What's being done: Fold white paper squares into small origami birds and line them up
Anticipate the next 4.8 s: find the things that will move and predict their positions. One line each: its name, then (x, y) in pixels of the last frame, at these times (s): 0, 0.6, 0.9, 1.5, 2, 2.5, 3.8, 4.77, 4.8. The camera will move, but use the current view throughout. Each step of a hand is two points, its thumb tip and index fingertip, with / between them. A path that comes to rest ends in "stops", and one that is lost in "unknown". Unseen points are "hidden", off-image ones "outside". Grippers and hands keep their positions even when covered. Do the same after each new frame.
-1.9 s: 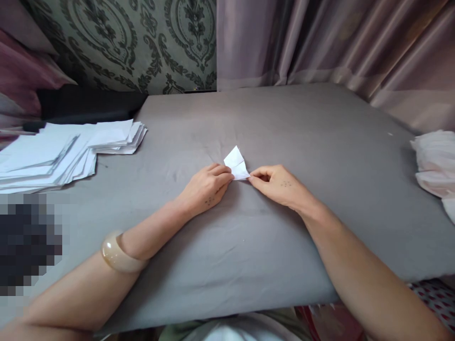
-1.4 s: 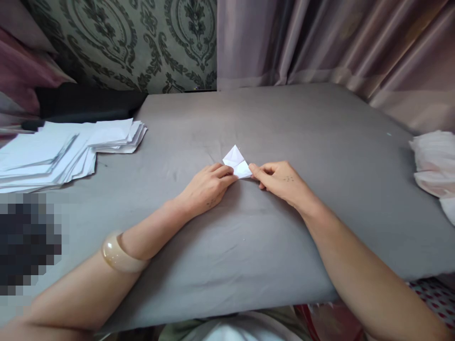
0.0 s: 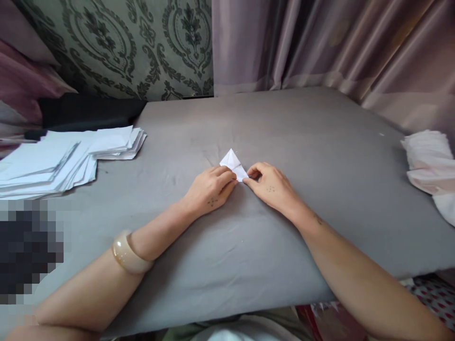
left hand: (236, 182)/(238, 181) (221, 172)/(229, 160) (222, 181)/(228, 183) (232, 185)/(229, 183) (220, 182)/(225, 179) (228, 177)/(214, 160) (242, 195)/(247, 181) (221, 170)/(238, 164) (222, 171)/(237, 165)
right hand: (246, 179)/(248, 177) (256, 170)/(242, 172) (248, 180)/(245, 183) (245, 178)/(245, 177) (239, 182)/(240, 185) (235, 179)/(240, 183) (260, 182)/(257, 185) (242, 177)/(239, 171) (242, 177)/(239, 171)

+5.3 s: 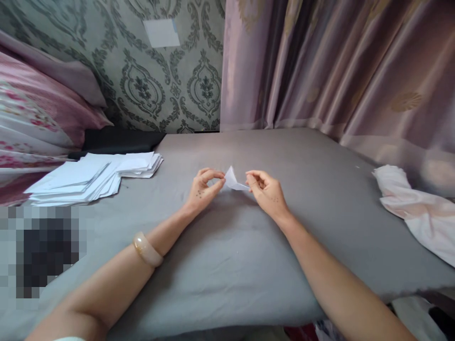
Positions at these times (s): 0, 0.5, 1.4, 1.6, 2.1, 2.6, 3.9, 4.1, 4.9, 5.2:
white folded origami paper: (234, 182) (225, 184) (232, 182) (233, 182) (232, 183) (231, 185) (231, 199) (233, 201) (233, 191) (234, 188)
left hand: (225, 181)/(226, 180) (213, 179)/(212, 180) (225, 185)/(224, 180) (225, 185)/(225, 180) (228, 187)/(229, 182) (228, 186)/(229, 183) (233, 193)/(231, 195) (233, 193)/(232, 195) (230, 190)/(228, 187) (233, 192)/(228, 184)
right hand: (248, 177)/(245, 176) (240, 187)/(243, 186) (242, 186)/(238, 181) (242, 186)/(238, 181) (238, 187)/(236, 182) (237, 187)/(235, 186) (233, 196)/(232, 196) (237, 193)/(234, 193) (237, 192)/(237, 193) (239, 191)/(240, 194)

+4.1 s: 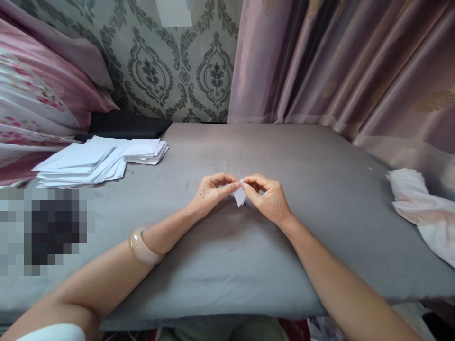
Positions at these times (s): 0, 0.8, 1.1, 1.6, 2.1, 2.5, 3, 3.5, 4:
white folded origami paper: (240, 193) (241, 183) (242, 180) (240, 186) (244, 178) (243, 180) (242, 181) (240, 185) (239, 190)
left hand: (241, 184)/(239, 187) (238, 182)/(235, 178) (241, 184)/(235, 175) (243, 187)/(241, 186) (241, 184)/(235, 176) (242, 185)/(240, 184) stops
right hand: (245, 185)/(241, 185) (245, 184)/(245, 185) (247, 183)/(248, 186) (245, 188)/(244, 181) (246, 182)/(255, 166) (245, 184)/(252, 172) (244, 182)/(246, 180) (241, 184)/(243, 184) (240, 185)/(242, 188)

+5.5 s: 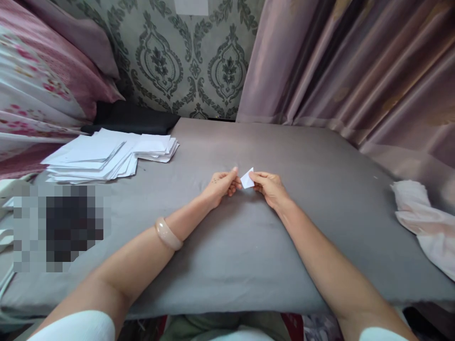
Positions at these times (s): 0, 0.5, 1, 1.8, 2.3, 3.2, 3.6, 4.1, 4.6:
white folded origami paper: (247, 180) (247, 180) (242, 181) (239, 187) (239, 186) (239, 185) (239, 185) (239, 186) (245, 182)
left hand: (240, 167)/(241, 182) (248, 179)/(244, 183) (239, 179)/(240, 180) (232, 189)/(238, 185) (235, 182)/(236, 185) (233, 183)/(234, 181) (232, 183)/(235, 183) (234, 185)/(234, 184) (245, 178)/(242, 174)
right hand: (248, 173)/(248, 176) (247, 174)/(245, 179) (248, 179)/(243, 180) (246, 191)/(240, 186) (246, 183)/(242, 185) (244, 184)/(246, 186) (246, 184)/(238, 185) (249, 186)/(240, 184) (245, 179)/(244, 179)

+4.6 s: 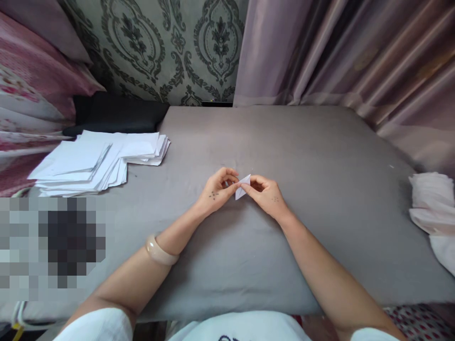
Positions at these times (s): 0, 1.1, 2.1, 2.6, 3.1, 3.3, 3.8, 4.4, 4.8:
white folded origami paper: (242, 188) (239, 184) (238, 188) (238, 188) (238, 188) (238, 188) (240, 188) (243, 183) (241, 177)
left hand: (242, 184)/(239, 178) (235, 187)/(238, 189) (233, 184)/(233, 187) (233, 184)/(231, 186) (234, 184)/(241, 181) (233, 183)/(237, 179) (239, 184)/(236, 185) (243, 179)/(241, 182) (239, 176)/(238, 179)
right hand: (242, 185)/(241, 183) (247, 187)/(239, 189) (244, 184)/(244, 188) (243, 184)/(245, 188) (245, 184)/(241, 184) (245, 184)/(244, 184) (246, 185)/(243, 180) (246, 180)/(245, 182) (252, 182)/(246, 175)

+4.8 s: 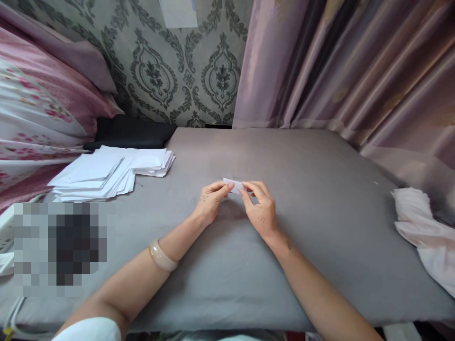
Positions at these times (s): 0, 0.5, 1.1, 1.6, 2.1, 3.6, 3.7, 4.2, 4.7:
white folded origami paper: (235, 187) (237, 190) (242, 193) (240, 193) (239, 191) (242, 204) stops
left hand: (234, 185)/(233, 189) (236, 187)/(236, 190) (238, 192)/(242, 188) (239, 194)/(238, 194) (238, 192)/(233, 189) (248, 198)/(246, 202) (248, 198)/(244, 203) (244, 198)/(240, 200) (244, 199)/(243, 199)
right hand: (245, 191)/(240, 185) (242, 191)/(240, 192) (246, 189)/(241, 191) (241, 194)/(241, 194) (239, 196)/(236, 191) (245, 191)/(245, 194) (245, 190)/(245, 194) (246, 186)/(241, 191) (242, 191)/(240, 193)

